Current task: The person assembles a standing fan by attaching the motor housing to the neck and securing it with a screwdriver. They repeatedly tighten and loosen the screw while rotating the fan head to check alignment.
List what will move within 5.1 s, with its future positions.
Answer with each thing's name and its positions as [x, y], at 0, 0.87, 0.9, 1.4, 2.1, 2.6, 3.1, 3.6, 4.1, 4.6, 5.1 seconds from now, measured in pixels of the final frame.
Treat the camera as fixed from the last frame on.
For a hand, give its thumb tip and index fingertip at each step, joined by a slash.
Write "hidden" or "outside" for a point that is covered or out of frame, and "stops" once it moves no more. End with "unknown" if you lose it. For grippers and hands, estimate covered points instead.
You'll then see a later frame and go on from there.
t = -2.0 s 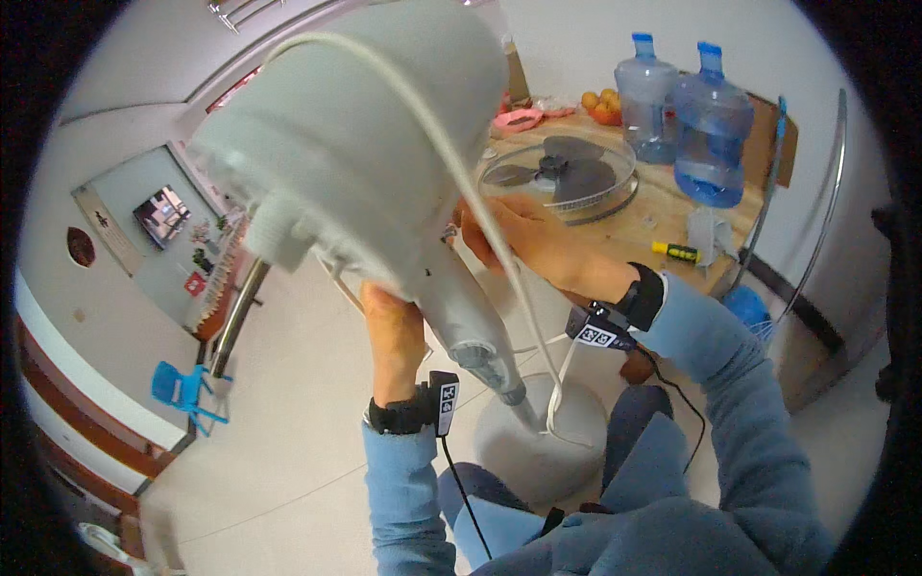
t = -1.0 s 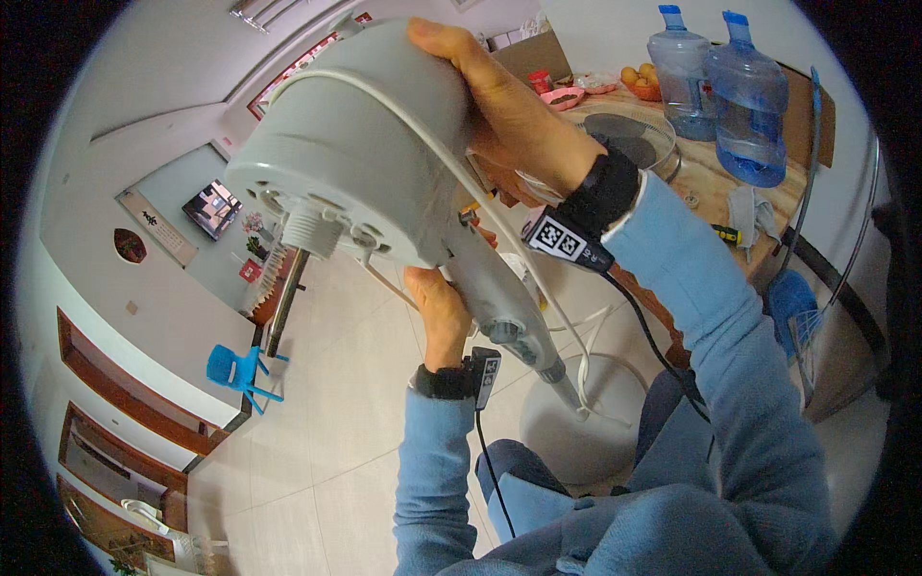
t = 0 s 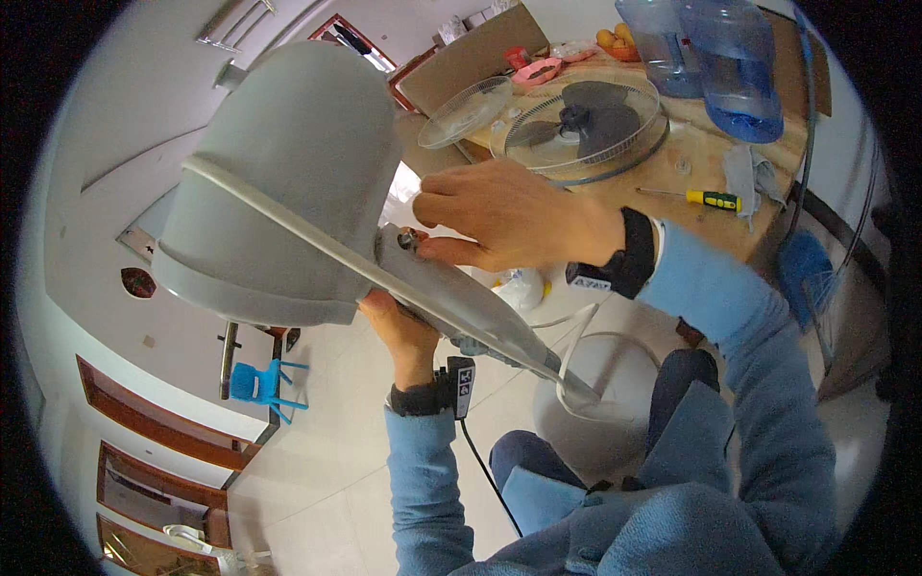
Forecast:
grey standing fan with bare motor head: [295, 209] [293, 208] [294, 208] [280, 221] [366, 176] [499, 53] [503, 3] [486, 35] [433, 67] [406, 82] [399, 106]
left hand: [348, 289]/[373, 238] [364, 291]/[382, 239] [365, 291]/[382, 237] [355, 299]/[381, 228] [484, 274]/[449, 239] [515, 203]/[462, 157] [513, 220]/[462, 189] [499, 233]/[476, 199] [497, 244]/[475, 205] [490, 232]/[464, 192] [479, 240]/[460, 191]
right hand: [426, 251]/[437, 222] [412, 256]/[420, 236] [413, 258]/[418, 237] [434, 237]/[445, 238] [392, 132]/[414, 21] [555, 1]/outside outside outside [553, 74]/[515, 53] [506, 98]/[472, 73] outside/[382, 36]

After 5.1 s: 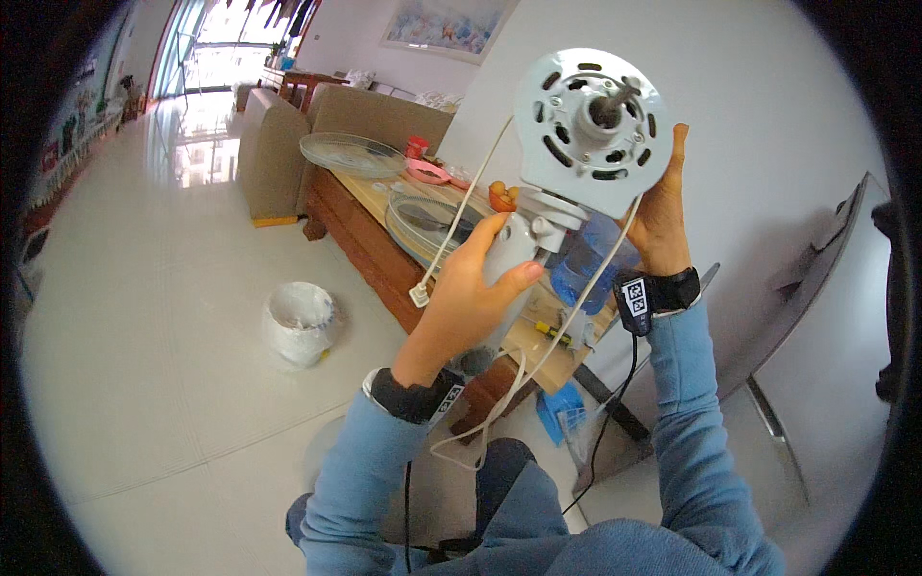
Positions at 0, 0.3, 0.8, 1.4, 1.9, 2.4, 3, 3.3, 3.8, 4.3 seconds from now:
grey standing fan with bare motor head: [583, 151] [552, 145] [540, 145] [539, 145] [573, 150] [612, 164] [589, 153] [576, 154] [551, 151] [574, 157]
left hand: [538, 271]/[510, 222] [515, 266]/[499, 223] [496, 268]/[485, 228] [506, 272]/[481, 224] [528, 277]/[504, 226] [548, 269]/[520, 215] [563, 273]/[522, 217] [545, 243]/[520, 215] [526, 249]/[486, 214] [513, 254]/[459, 194]
right hand: [679, 132]/[606, 114] [654, 130]/[583, 109] [634, 123]/[572, 105] [634, 138]/[579, 110] [653, 122]/[597, 104] [676, 159]/[648, 143] [668, 136]/[621, 121] [648, 130]/[600, 115] [622, 179]/[600, 122] [683, 214]/[598, 128]

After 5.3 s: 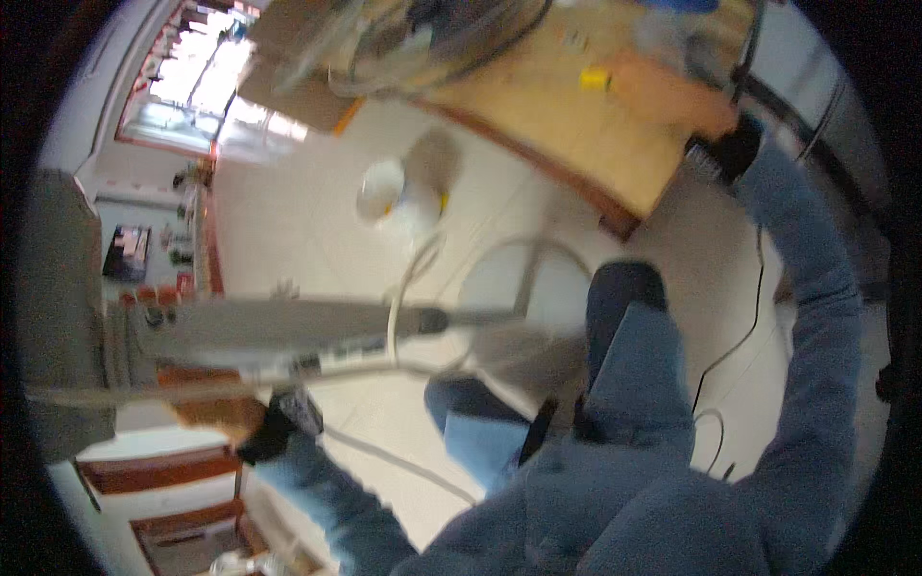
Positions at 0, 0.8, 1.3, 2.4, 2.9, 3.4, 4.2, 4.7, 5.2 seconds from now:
grey standing fan with bare motor head: [72, 324] [87, 291] [98, 276] [110, 266] [107, 268] [112, 261] [123, 243] [113, 244] [105, 286]
yellow and green screwdriver: [596, 79] [376, 154] [304, 158] [261, 118] [170, 150] [215, 131] [149, 188] [350, 133] hidden
small metal screw: [201, 291] [201, 291] [218, 270] [211, 253] [206, 262] [221, 255] hidden hidden hidden
left hand: [138, 409]/[129, 314] [179, 364]/[168, 259] [185, 357]/[172, 253] [176, 362]/[179, 246] [178, 362]/[182, 255] [185, 368]/[191, 236] [183, 351]/[204, 236] [185, 348]/[190, 240] [216, 356]/[190, 243]
right hand: [619, 100]/[607, 85] [450, 162]/[373, 108] [406, 136]/[290, 96] [351, 97]/[323, 62] [289, 81]/[226, 65] [310, 99]/[277, 64] [303, 89]/[222, 72] [387, 151]/[380, 105] [42, 225]/[120, 160]

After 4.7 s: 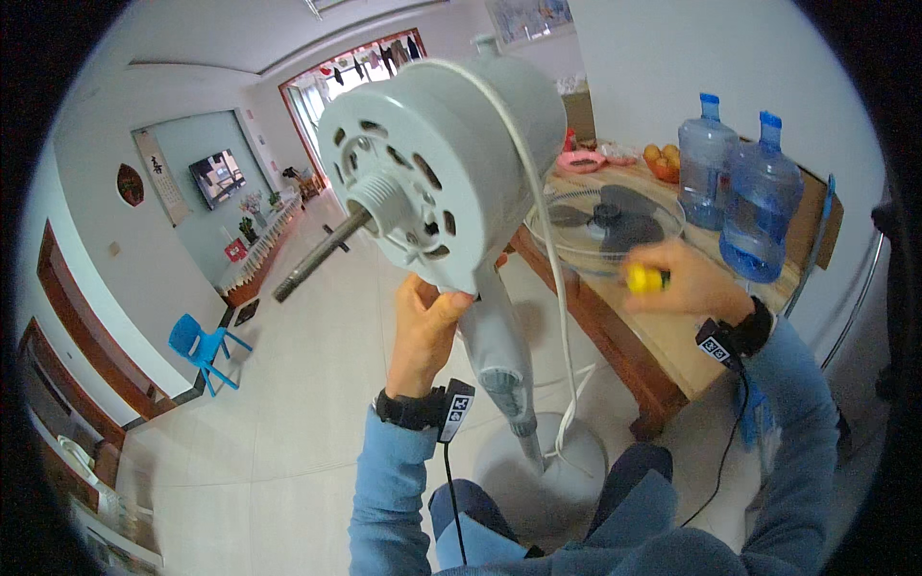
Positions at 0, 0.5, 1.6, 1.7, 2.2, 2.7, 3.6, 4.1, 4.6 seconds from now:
grey standing fan with bare motor head: [447, 180] [454, 195] [443, 183] [492, 191] [544, 164] [558, 128] [513, 150] [540, 146] [522, 153]
yellow and green screwdriver: [644, 278] [595, 140] [681, 297] [680, 303] stops
left hand: [466, 294]/[469, 241] [491, 319]/[482, 244] [488, 283]/[468, 251] [511, 297]/[486, 255] [547, 294]/[510, 228] [562, 268]/[531, 219] [555, 286]/[518, 231] [580, 283]/[550, 236] [568, 289]/[541, 238]
right hand: [627, 294]/[624, 271] [560, 140]/[554, 172] [683, 300]/[679, 294] [684, 303]/[679, 300] [721, 110]/[687, 52] [623, 76]/[588, 71] [554, 58]/[529, 75] [570, 78]/[548, 87] [536, 92]/[531, 98]

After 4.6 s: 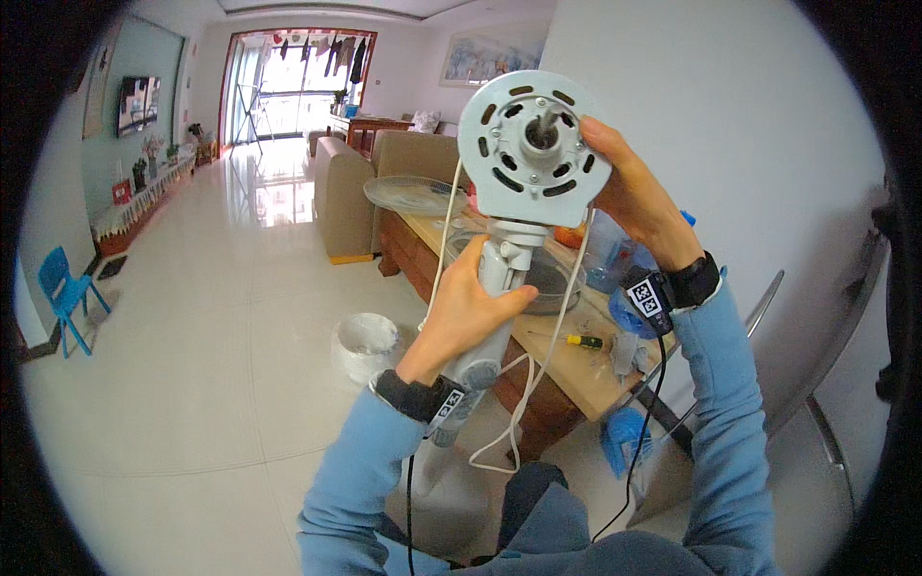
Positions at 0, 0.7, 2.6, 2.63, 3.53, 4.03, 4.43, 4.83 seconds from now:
grey standing fan with bare motor head: [533, 161] [504, 161] [530, 164] [497, 156] [474, 145] [471, 138] [482, 131] [470, 149]
yellow and green screwdriver: [576, 340] [576, 340] [576, 340] [576, 340] [576, 340] [578, 330] [602, 289] [593, 286]
left hand: [530, 291]/[508, 242] [484, 243]/[478, 220] [510, 276]/[477, 223] [510, 274]/[476, 222] [444, 263]/[446, 227] [461, 262]/[433, 224] [473, 269]/[445, 224] [484, 287]/[436, 234]
right hand: [589, 121]/[551, 123] [602, 230]/[572, 245] [632, 222]/[584, 151] [624, 233]/[576, 162] [571, 315]/[569, 313] [589, 340]/[591, 324] [606, 313]/[608, 281] [602, 313]/[597, 279]

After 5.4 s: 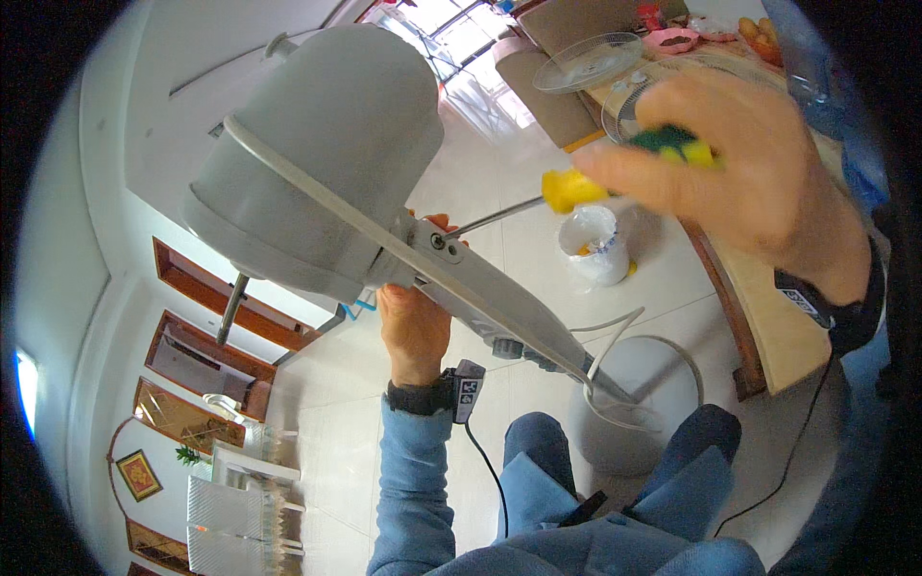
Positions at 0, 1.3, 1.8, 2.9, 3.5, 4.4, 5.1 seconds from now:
grey standing fan with bare motor head: [324, 176] [386, 160] [395, 153] [374, 151] [347, 172] [418, 132] [343, 179]
yellow and green screwdriver: [575, 187] [618, 205] [627, 188] hidden hidden [623, 194] [559, 190]
left hand: [392, 289]/[404, 213] [421, 289]/[463, 205] [443, 279]/[469, 211] [472, 278]/[476, 201] [467, 269]/[459, 198] [466, 260]/[454, 201] [399, 299]/[431, 195]
right hand: [649, 189]/[593, 150] [635, 189]/[652, 214] [655, 168]/[660, 172] [715, 132]/[686, 101] [737, 144]/[736, 110] [620, 227]/[610, 171] [581, 209]/[574, 167]

